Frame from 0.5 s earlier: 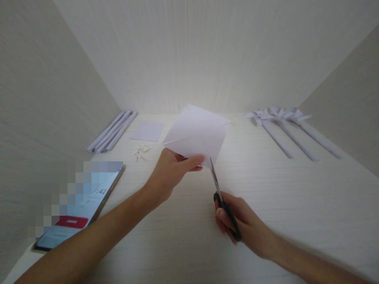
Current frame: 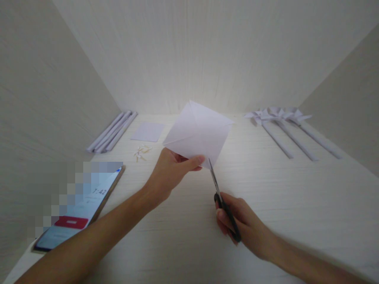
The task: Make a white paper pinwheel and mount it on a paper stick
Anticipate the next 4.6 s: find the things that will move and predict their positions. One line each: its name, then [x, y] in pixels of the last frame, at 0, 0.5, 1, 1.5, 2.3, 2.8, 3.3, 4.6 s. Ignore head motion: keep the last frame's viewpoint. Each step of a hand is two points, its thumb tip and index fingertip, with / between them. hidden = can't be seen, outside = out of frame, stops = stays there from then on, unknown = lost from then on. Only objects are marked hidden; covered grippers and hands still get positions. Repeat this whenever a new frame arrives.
white paper square with diagonal slits: [198, 133] [199, 132] [198, 133] [200, 134] [208, 144] [208, 142] [209, 142] [209, 148]
left hand: [206, 158]/[205, 148] [207, 158]/[204, 148] [209, 158]/[204, 148] [209, 159]/[205, 148] [212, 167]/[208, 160] [212, 168]/[207, 164] [213, 167]/[208, 164] [214, 172]/[210, 172]

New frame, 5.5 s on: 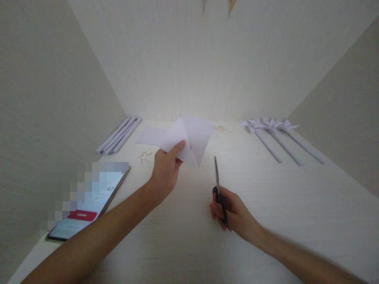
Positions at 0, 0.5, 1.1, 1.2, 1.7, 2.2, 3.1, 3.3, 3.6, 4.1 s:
white paper square with diagonal slits: [189, 139] [198, 157] [191, 161] [190, 160] [192, 160] [195, 160] [193, 162] [189, 160] [186, 156] [177, 153]
black-handled scissors: [219, 191] [228, 168] [221, 168] [223, 167] [219, 172] [221, 170] [225, 168] [226, 166] [226, 167] [210, 189]
left hand: [187, 142]/[182, 135] [197, 159]/[194, 157] [204, 170]/[201, 173] [202, 169]/[199, 173] [203, 170]/[200, 172] [206, 173]/[202, 176] [201, 170]/[201, 175] [197, 166]/[198, 168] [195, 163]/[193, 164] [187, 157]/[185, 158]
right hand: [207, 201]/[215, 205] [208, 176]/[216, 177] [208, 177]/[216, 178] [207, 177]/[217, 177] [202, 187]/[213, 181] [204, 183]/[214, 180] [208, 176]/[216, 178] [212, 175]/[217, 175] [217, 170]/[214, 183] [205, 197]/[224, 216]

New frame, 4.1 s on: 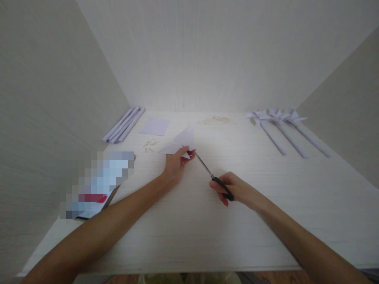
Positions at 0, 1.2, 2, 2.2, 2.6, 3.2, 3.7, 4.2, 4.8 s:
white paper square with diagonal slits: [181, 142] [181, 143] [181, 142] [180, 142] [180, 142] [180, 143] [179, 143] [179, 143] [187, 146]
black-handled scissors: [213, 177] [211, 175] [211, 175] [210, 175] [210, 175] [209, 175] [209, 175] [209, 175] [222, 160]
left hand: [190, 146]/[189, 147] [192, 148]/[191, 149] [192, 148]/[191, 148] [191, 148]/[191, 149] [191, 147]/[191, 150] [190, 148]/[191, 151] [190, 148]/[191, 151] [190, 148]/[191, 152] [198, 151]/[196, 151]
right hand: [208, 184]/[225, 202] [205, 182]/[220, 199] [204, 182]/[221, 199] [205, 180]/[219, 199] [204, 179]/[219, 200] [203, 179]/[218, 200] [203, 180]/[218, 200] [202, 182]/[218, 200] [210, 166]/[211, 177]

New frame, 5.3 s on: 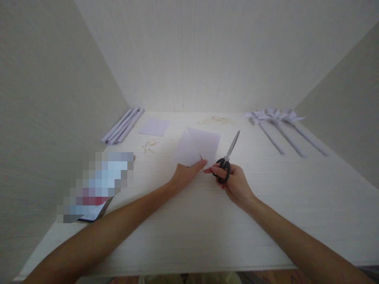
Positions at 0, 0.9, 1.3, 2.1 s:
white paper square with diagonal slits: [198, 148] [201, 149] [201, 152] [206, 156]
black-handled scissors: [226, 159] [225, 160] [225, 160] [244, 151]
left hand: [206, 160]/[205, 159] [208, 161]/[207, 162] [200, 152]/[200, 153] [212, 168]/[209, 153]
right hand: [212, 167]/[213, 168] [210, 171]/[213, 170] [210, 170]/[213, 171] [226, 154]/[229, 158]

